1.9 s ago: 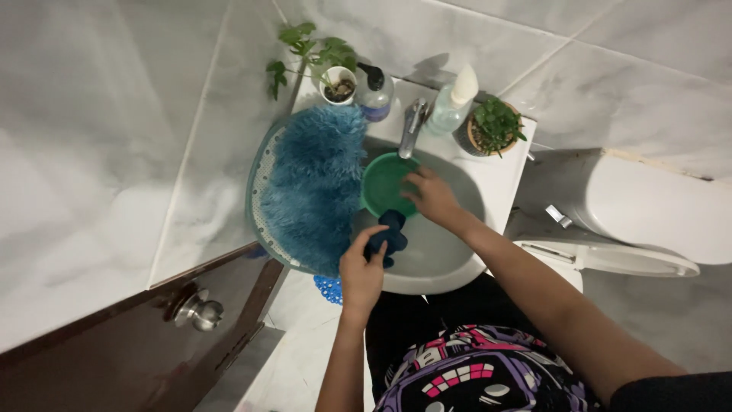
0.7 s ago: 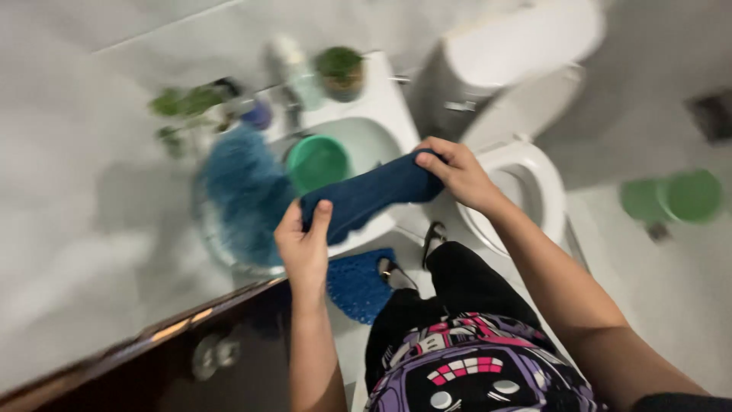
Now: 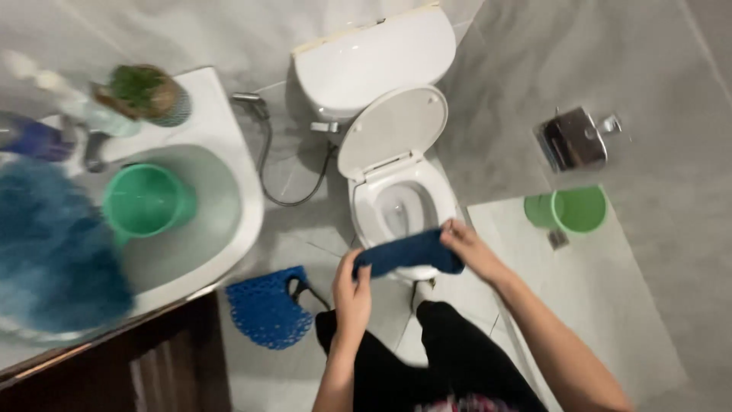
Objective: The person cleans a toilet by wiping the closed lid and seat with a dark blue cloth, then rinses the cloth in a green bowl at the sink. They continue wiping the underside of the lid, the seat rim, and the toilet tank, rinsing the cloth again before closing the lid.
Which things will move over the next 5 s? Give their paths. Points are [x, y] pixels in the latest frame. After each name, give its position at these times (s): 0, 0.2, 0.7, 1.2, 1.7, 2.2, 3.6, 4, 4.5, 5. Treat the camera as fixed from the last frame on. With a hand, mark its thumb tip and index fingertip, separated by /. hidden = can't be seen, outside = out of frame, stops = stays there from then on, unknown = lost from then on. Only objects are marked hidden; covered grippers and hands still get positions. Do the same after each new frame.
dark blue cloth: [407, 254] [403, 250] [357, 175] [359, 156] [366, 211] [428, 244] [443, 173] [441, 230] [399, 230] [351, 162]
left hand: [367, 263]/[362, 248] [371, 251]/[364, 243] [337, 170]/[324, 170] [345, 177]/[335, 165] [357, 226]/[348, 213] [434, 255]/[436, 238] [451, 191]/[449, 176] [446, 244]/[444, 229] [397, 237]/[399, 221] [348, 178]/[338, 164]
right hand: [436, 231]/[437, 228] [427, 246]/[426, 235] [379, 174]/[375, 168] [344, 171]/[357, 153] [351, 226]/[350, 213] [429, 265]/[428, 252] [447, 193]/[447, 175] [439, 253]/[442, 231] [391, 246]/[397, 223] [339, 183]/[341, 163]

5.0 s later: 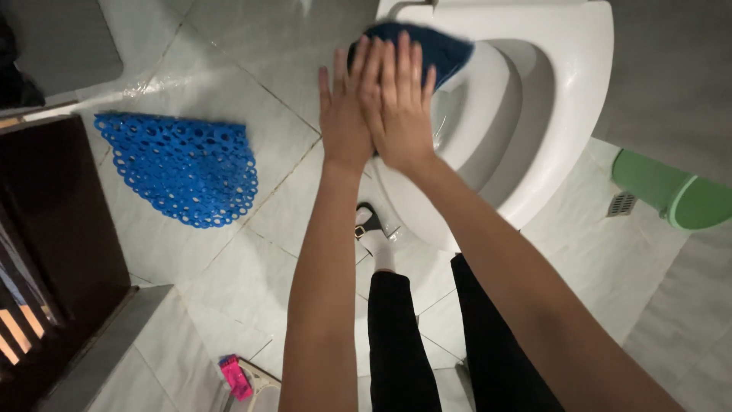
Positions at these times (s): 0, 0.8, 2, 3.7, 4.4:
dark blue cloth: [409, 55] [404, 158] [508, 234] outside outside
left hand: [389, 89]/[378, 48] [399, 197]/[379, 168] [479, 283]/[465, 237] outside [477, 31]/outside
right hand: [366, 95]/[387, 48] [367, 196]/[367, 159] [547, 245]/[548, 209] outside [573, 32]/[565, 22]

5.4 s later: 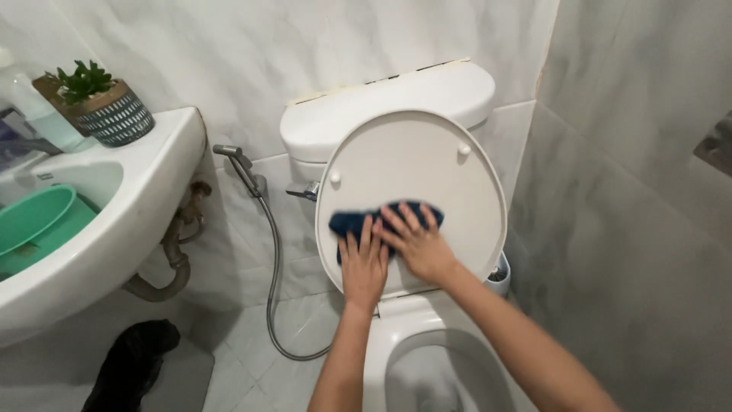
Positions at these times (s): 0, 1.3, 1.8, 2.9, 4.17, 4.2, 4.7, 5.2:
dark blue cloth: [385, 223] [436, 247] [413, 220] [419, 269] [518, 379] [520, 387] [494, 311] outside
left hand: [387, 246]/[381, 222] [421, 261]/[436, 239] [403, 238]/[424, 215] [411, 288]/[419, 264] [502, 394]/[517, 382] [505, 400]/[517, 390] [498, 312]/[494, 294] outside
right hand: [396, 243]/[374, 228] [448, 255]/[434, 243] [444, 233]/[422, 218] [436, 275]/[421, 274] [555, 394]/[534, 380] [556, 402]/[537, 389] [494, 309]/[492, 288] outside

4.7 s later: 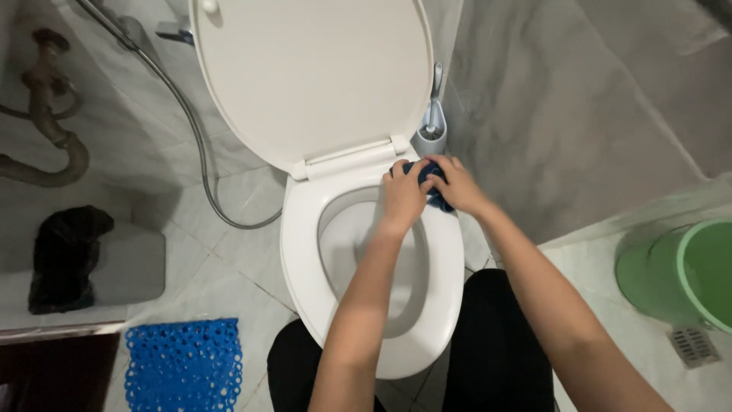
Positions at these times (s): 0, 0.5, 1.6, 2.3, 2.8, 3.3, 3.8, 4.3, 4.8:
dark blue cloth: [428, 181] [438, 307] [283, 286] [279, 222] [335, 374] [411, 191] [436, 266] [355, 335] outside
left hand: [432, 182]/[428, 164] [423, 311]/[437, 292] [276, 306]/[287, 283] [269, 244]/[277, 222] [323, 400]/[339, 373] [393, 214]/[404, 187] [415, 279]/[427, 270] [345, 358]/[354, 348] outside
right hand: [428, 179]/[427, 157] [451, 312]/[440, 279] [305, 293]/[283, 280] [284, 235]/[268, 218] [351, 385]/[332, 368] [420, 207]/[407, 181] [446, 283]/[434, 256] [386, 370]/[370, 337] outside

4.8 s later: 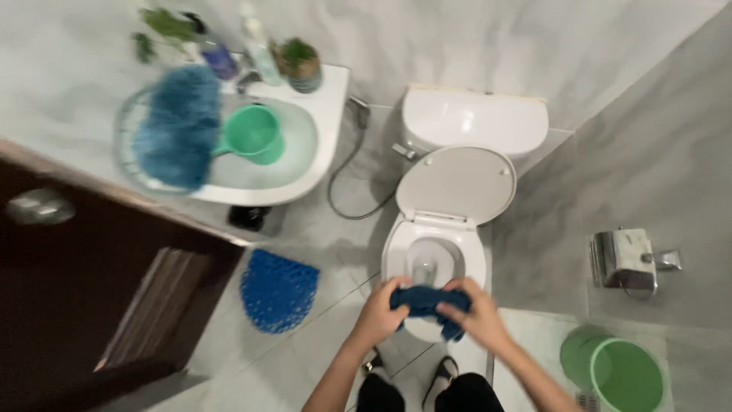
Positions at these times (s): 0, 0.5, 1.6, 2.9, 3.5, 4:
dark blue cloth: [430, 306] [298, 244] [191, 82] [231, 131] [228, 136] [247, 176]
chrome faucet lever: [247, 78] [247, 78] [247, 78] outside outside outside
left hand: [403, 307]/[409, 282] [255, 257]/[251, 226] [188, 89]/[189, 84] [233, 102]/[236, 102] [222, 133]/[233, 122] [243, 156]/[249, 150]
right hand: [442, 308]/[444, 291] [309, 215]/[320, 206] [193, 63]/[201, 59] [220, 56]/[220, 35] [233, 131]/[237, 127] [256, 167]/[259, 163]

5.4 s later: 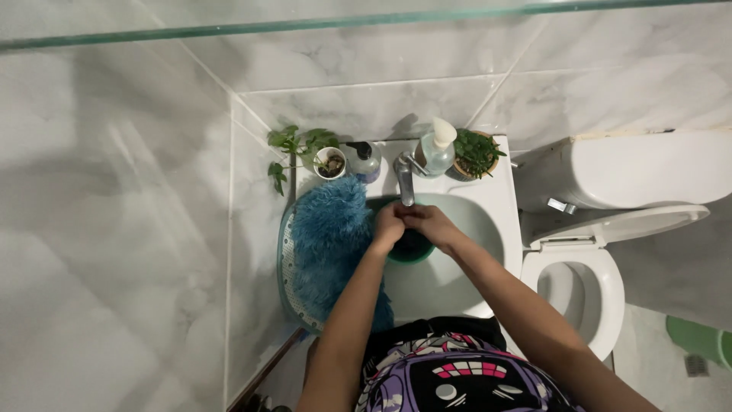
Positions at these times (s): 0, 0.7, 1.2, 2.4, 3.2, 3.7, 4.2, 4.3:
white toilet lid: [618, 225] [618, 225] [618, 225] [618, 225] [658, 231] [624, 268] [565, 302] [554, 301]
left hand: [410, 214]/[411, 209] [408, 204]/[407, 206] [406, 217]/[400, 218] [642, 286]/[634, 279] [694, 243]/[685, 229] [631, 277]/[610, 274] [569, 342]/[547, 327] [555, 341]/[536, 325]
right hand: [399, 218]/[398, 214] [415, 176]/[421, 168] [415, 198]/[412, 184] [695, 311]/[684, 298] outside outside [653, 357]/[663, 345] [633, 356]/[644, 343]

